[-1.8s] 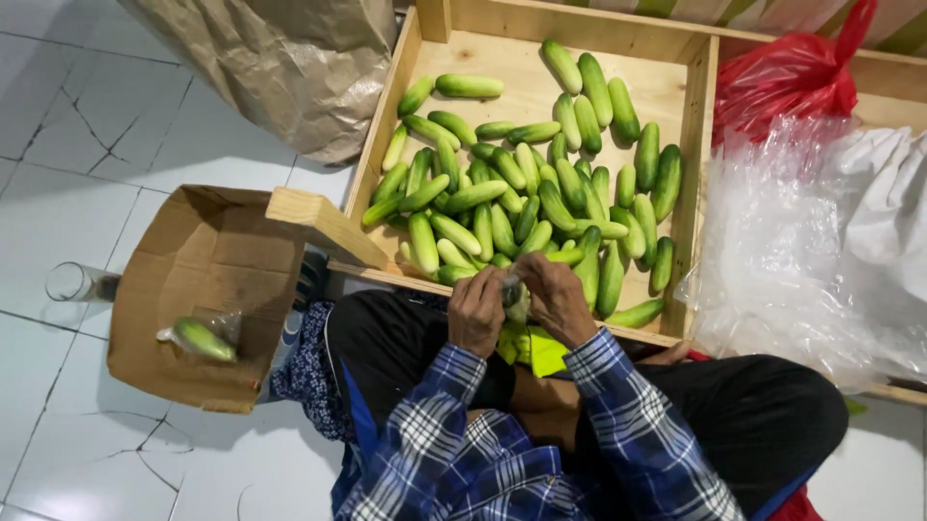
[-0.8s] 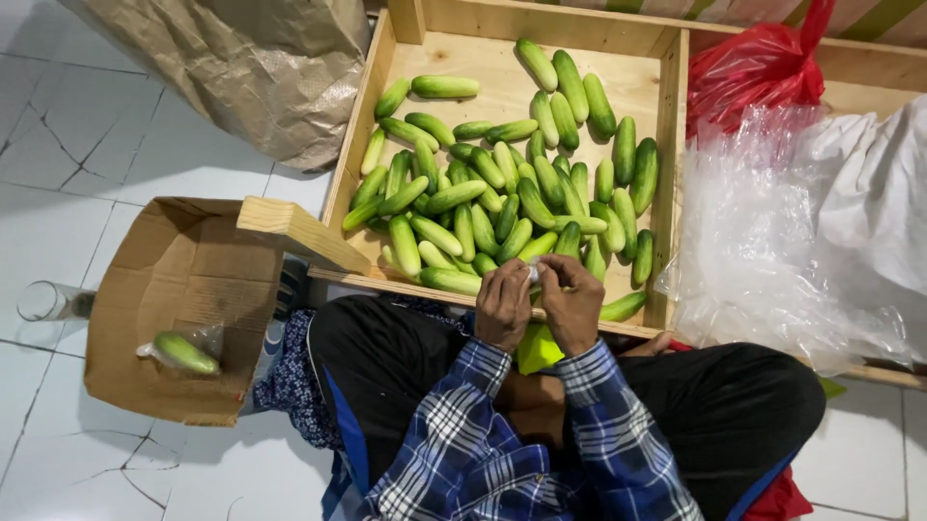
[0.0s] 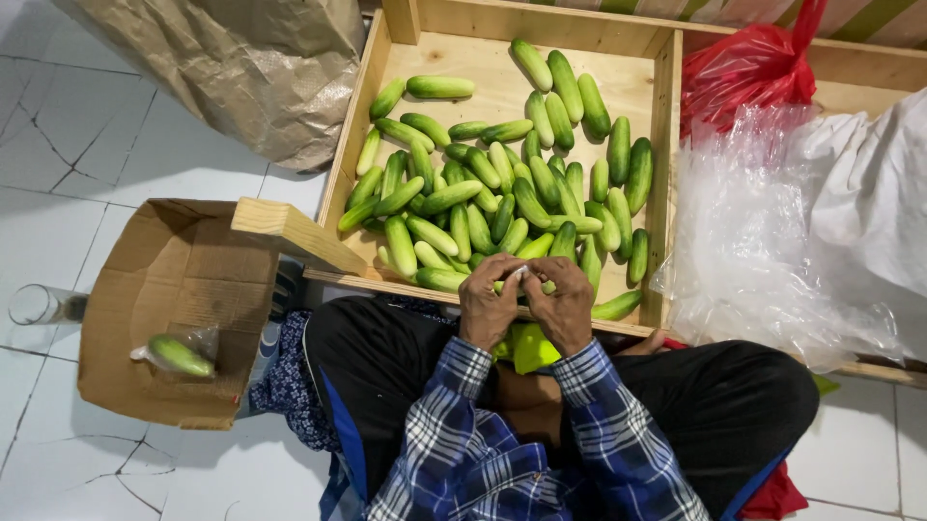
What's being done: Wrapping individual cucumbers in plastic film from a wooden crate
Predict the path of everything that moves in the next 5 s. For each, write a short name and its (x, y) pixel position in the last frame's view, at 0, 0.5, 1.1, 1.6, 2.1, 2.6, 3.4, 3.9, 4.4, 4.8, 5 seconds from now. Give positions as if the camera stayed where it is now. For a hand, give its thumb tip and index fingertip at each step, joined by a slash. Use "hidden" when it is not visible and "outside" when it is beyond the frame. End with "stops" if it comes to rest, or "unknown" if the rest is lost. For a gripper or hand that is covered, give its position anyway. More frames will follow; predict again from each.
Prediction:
cucumber in knotted plastic bag: (521, 282) (522, 291) (521, 291) (517, 289) (516, 288) (517, 291) (521, 288) (515, 286) (517, 290) (482, 288) (421, 289)
left hand: (518, 271)/(524, 261) (512, 281)/(511, 273) (516, 279)/(514, 274) (516, 274)/(514, 267) (513, 272)/(510, 264) (514, 273)/(517, 266) (518, 271)/(512, 274) (507, 266)/(506, 270) (513, 270)/(506, 270) (465, 267)/(463, 270) (379, 268)/(381, 272)
right hand: (527, 273)/(524, 265) (526, 287)/(527, 281) (526, 287)/(518, 278) (516, 282)/(516, 269) (516, 278)/(514, 270) (520, 280)/(518, 277) (514, 271)/(513, 264) (513, 272)/(520, 253) (515, 268)/(515, 263) (481, 286)/(479, 260) (430, 318)/(430, 278)

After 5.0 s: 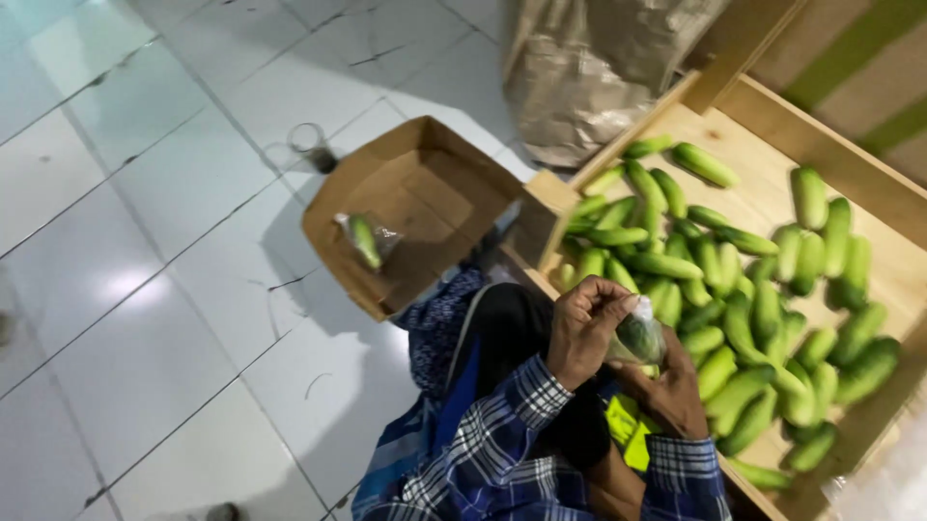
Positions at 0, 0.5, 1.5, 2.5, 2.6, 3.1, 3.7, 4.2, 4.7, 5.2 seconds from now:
cucumber in knotted plastic bag: (639, 336) (448, 229) (385, 257) (377, 251) stops
left hand: (633, 298)/(625, 301) (408, 186)/(406, 188) (358, 242)/(349, 221) (358, 234)/(353, 211) (372, 233)/(365, 205) (450, 241)/(451, 233) (674, 335)/(683, 330) (717, 411)/(718, 364) (708, 399)/(721, 364) (712, 390)/(715, 359)
right hand: (615, 361)/(632, 328) (451, 259)/(465, 226) (395, 271)/(395, 236) (392, 266)/(397, 252) (394, 271)/(399, 258) (469, 304)/(460, 289) (713, 389)/(729, 369) (731, 396)/(780, 397) (718, 389)/(756, 388) (734, 394)/(767, 386)

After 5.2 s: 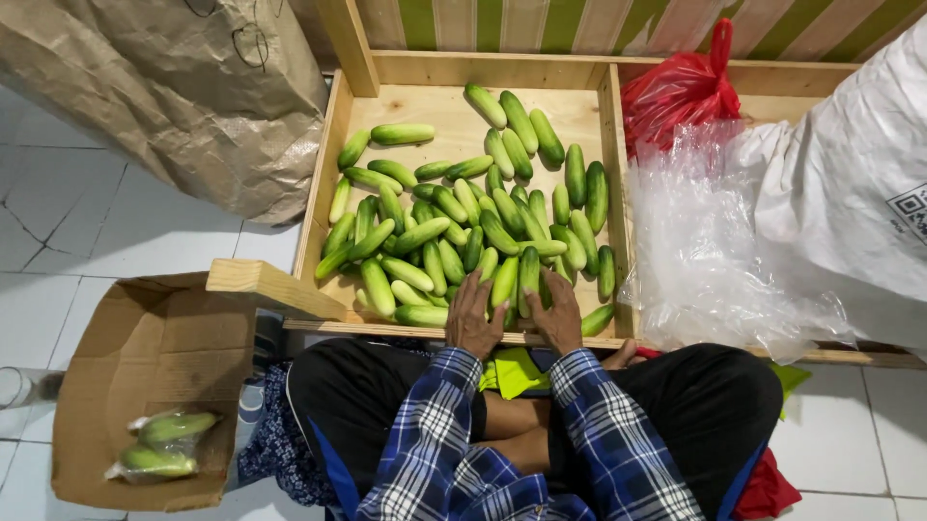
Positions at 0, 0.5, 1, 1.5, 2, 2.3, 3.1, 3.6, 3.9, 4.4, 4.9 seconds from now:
neon yellow cloth: (514, 372) (514, 372) (514, 372) (514, 372) (514, 372) (514, 372) (514, 372) (498, 373) (513, 362) (561, 365) (570, 363)
green cucumber: hidden hidden hidden hidden hidden hidden (512, 290) (492, 300) (483, 295) (486, 299) (509, 311)
left hand: (506, 306)/(492, 282) (475, 288)/(483, 279) (487, 293)/(492, 283) (460, 310)/(444, 291) (492, 298)/(484, 277) (513, 304)/(509, 288) (528, 286)/(514, 283) (487, 285)/(491, 279) (475, 285)/(483, 277) (476, 283)/(487, 280) (502, 295)/(500, 277)
right hand: (526, 293)/(542, 268) (520, 297)/(541, 269) (528, 295)/(542, 276) (519, 301)/(543, 279) (531, 289)/(551, 265) (514, 302)/(540, 280) (525, 315)/(535, 300) (515, 376)/(518, 361) (540, 367)/(537, 346) (591, 369)/(591, 352) (593, 348)/(603, 336)

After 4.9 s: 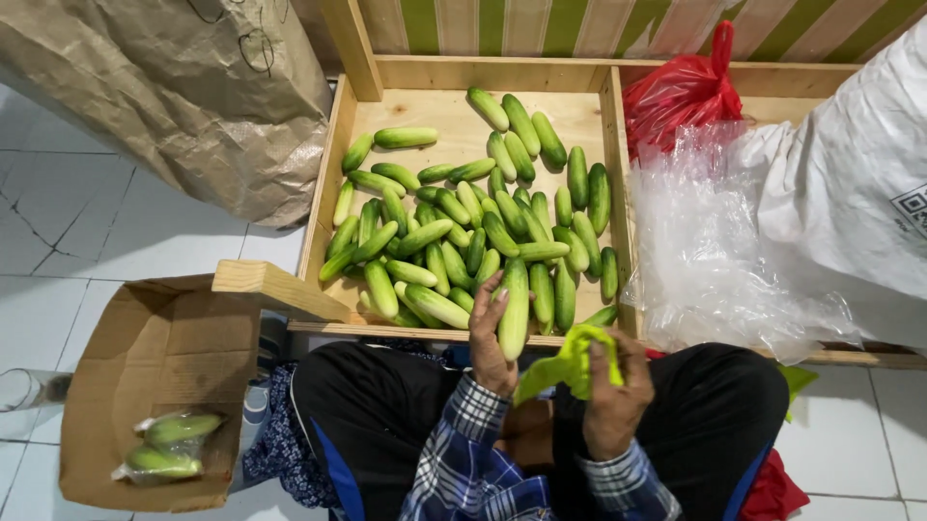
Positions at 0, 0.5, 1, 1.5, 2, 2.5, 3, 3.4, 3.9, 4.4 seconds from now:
neon yellow cloth: (574, 362) (571, 323) (552, 353) (547, 370) (564, 335) (555, 337) (558, 308) (549, 338) (526, 376) (564, 366)
green cucumber: (513, 308) (547, 346) (535, 337) (530, 333) (529, 332) (527, 333) (531, 340) (530, 343) (527, 334) (521, 325)
left hand: (506, 293)/(504, 275) (537, 327)/(541, 304) (521, 318)/(532, 293) (517, 315)/(525, 297) (513, 312)/(523, 296) (510, 309)/(541, 302) (519, 312)/(528, 297) (519, 318)/(531, 299) (514, 316)/(525, 300) (503, 304)/(519, 290)
right hand: (597, 345)/(607, 333) (585, 331)/(589, 314) (564, 363)/(559, 338) (543, 405)/(540, 378) (551, 399)/(541, 375) (548, 368)/(553, 346) (562, 319)/(567, 293) (560, 341)/(563, 322) (540, 391)/(537, 370) (531, 403)/(531, 380)

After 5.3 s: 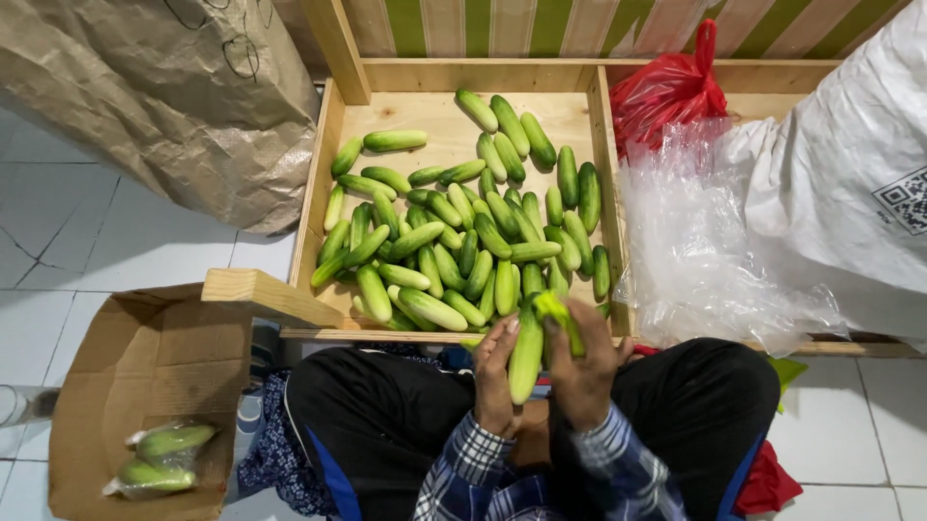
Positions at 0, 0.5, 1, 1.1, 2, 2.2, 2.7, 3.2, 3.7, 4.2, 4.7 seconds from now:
neon yellow cloth: (558, 316) (551, 346) (545, 383) (525, 369) (531, 375) stops
green cucumber: (526, 350) (511, 333) (500, 324) (501, 326) (509, 316) (509, 315) (558, 288) (611, 229) (605, 228) (662, 262) (678, 262)
small clear plastic bag: hidden hidden hidden hidden hidden hidden (679, 236) (649, 227) (615, 210) (607, 222) (584, 245)
left hand: (516, 323)/(529, 311) (498, 310)/(509, 305) (485, 300)/(497, 295) (485, 303)/(497, 299) (492, 293)/(508, 294) (494, 293)/(510, 294) (551, 263)/(562, 265) (614, 209)/(622, 204) (627, 237)/(610, 204) (595, 237)/(601, 196) (571, 245)/(582, 179)
right hand: (552, 320)/(563, 304) (554, 349)/(554, 332) (560, 404)/(568, 388) (537, 384)/(534, 363) (646, 239)/(680, 225) (669, 249)/(672, 238) (683, 233)/(687, 235) (666, 228)/(650, 208) (648, 225)/(648, 213) (690, 228)/(676, 217) (639, 240)/(638, 214)

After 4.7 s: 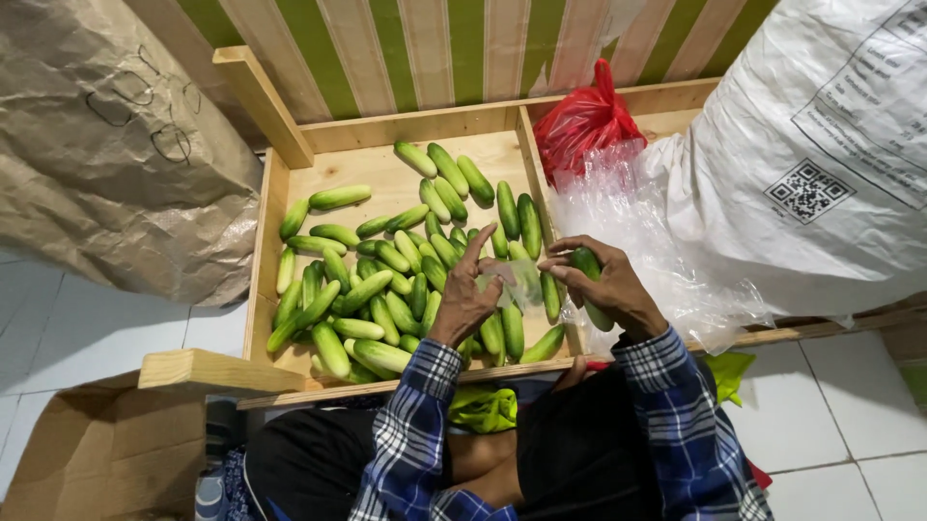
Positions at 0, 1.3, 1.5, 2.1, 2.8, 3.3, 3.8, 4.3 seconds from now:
green cucumber: (592, 287) (568, 284) (534, 278) (497, 310) (488, 337) (495, 307) (470, 332) (461, 319)
small clear plastic bag: (511, 281) (498, 296) (503, 294) (495, 296) (486, 322) (491, 303) (471, 324) (461, 313)
left hand: (500, 281)/(498, 220) (486, 288)/(487, 277) (491, 290)/(497, 276) (481, 282)/(484, 279) (473, 324)/(481, 264) (493, 298)/(481, 295) (463, 303)/(457, 299) (451, 298)/(444, 298)
right hand: (554, 270)/(552, 246) (593, 271)/(593, 243) (544, 279)/(553, 248) (505, 320)/(499, 310) (505, 312)/(505, 322) (537, 317)/(533, 238) (482, 296)/(476, 284) (486, 283)/(480, 281)

